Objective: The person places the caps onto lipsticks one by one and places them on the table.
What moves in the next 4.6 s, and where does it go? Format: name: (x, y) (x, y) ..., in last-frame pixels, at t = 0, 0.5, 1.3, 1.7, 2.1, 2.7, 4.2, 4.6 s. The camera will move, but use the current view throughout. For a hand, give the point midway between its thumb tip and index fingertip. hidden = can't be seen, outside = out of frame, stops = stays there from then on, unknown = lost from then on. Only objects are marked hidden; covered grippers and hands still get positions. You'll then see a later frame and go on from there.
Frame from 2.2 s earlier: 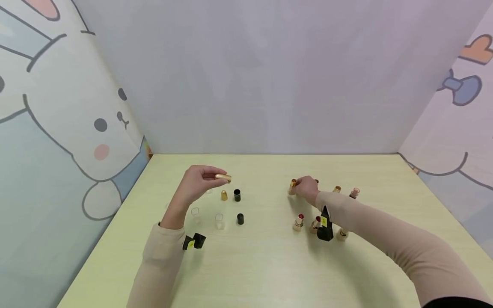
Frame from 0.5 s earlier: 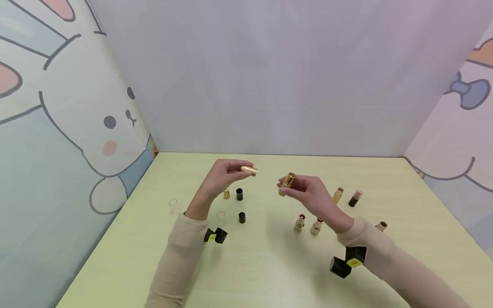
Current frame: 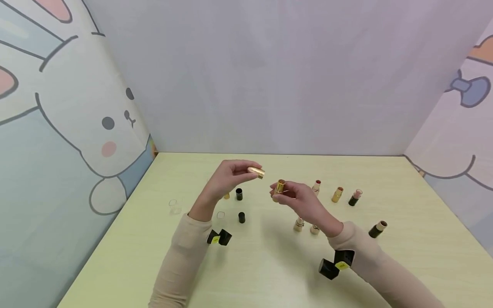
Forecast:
gold lipstick cap: (257, 172) (264, 175) (269, 183) (270, 186) (271, 186) (273, 186) (280, 174) (283, 157)
gold lipstick: (278, 189) (275, 188) (273, 193) (273, 195) (273, 195) (273, 195) (278, 184) (281, 167)
left hand: (260, 173) (267, 178) (273, 187) (275, 193) (275, 193) (276, 193) (247, 167) (231, 174)
right hand: (273, 195) (271, 196) (269, 200) (270, 201) (269, 201) (269, 200) (273, 187) (278, 169)

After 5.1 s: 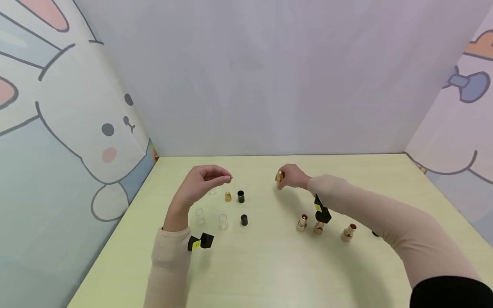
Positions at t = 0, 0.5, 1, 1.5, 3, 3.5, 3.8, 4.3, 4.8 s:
left hand: (229, 180) (226, 183) (226, 185) (225, 184) (217, 180) (218, 175) (210, 175) (215, 185) (215, 189)
right hand: (279, 186) (274, 188) (275, 190) (285, 173) (328, 180) (326, 180) stops

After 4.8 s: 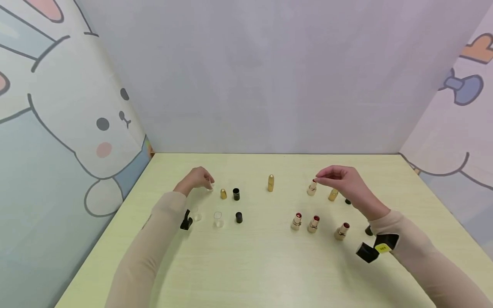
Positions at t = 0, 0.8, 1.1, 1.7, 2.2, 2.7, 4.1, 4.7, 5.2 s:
clear lipstick cap: (210, 184) (224, 176) (229, 181) (233, 184) (233, 187) (232, 190) (258, 169) (266, 167) (268, 171)
rose-gold lipstick with red tip: (312, 187) (312, 187) (312, 187) (312, 186) (311, 187) (310, 186) (277, 194) (272, 192) (271, 192)
left hand: (211, 186) (225, 175) (230, 179) (234, 184) (234, 187) (233, 190) (264, 163) (274, 158) (277, 167)
right hand: (319, 180) (313, 178) (317, 178) (316, 192) (314, 195) (312, 189) (272, 201) (267, 197) (266, 198)

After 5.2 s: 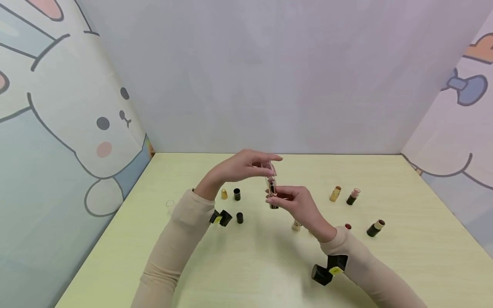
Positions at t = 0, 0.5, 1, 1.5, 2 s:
clear lipstick cap: (270, 172) (272, 178) (273, 180) (274, 182) (275, 184)
left hand: (279, 167) (276, 176) (278, 180) (279, 183) (280, 187)
right hand: (267, 198) (269, 197) (270, 196) (275, 189) (275, 192)

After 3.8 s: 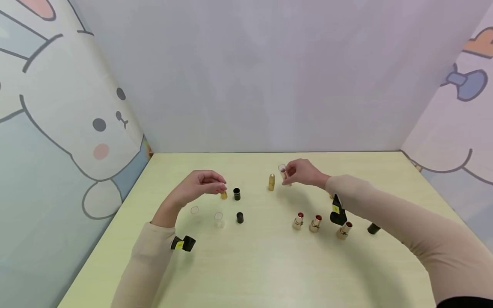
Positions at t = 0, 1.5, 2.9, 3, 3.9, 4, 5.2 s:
gold lipstick cap: (224, 195) (224, 195) (224, 195) (224, 195) (224, 195) (224, 195) (230, 175)
left hand: (223, 186) (220, 190) (219, 182) (221, 182) (225, 195) (225, 196) (233, 176)
right hand: (286, 181) (281, 187) (342, 162) (342, 163) (340, 169) (340, 169) (341, 173)

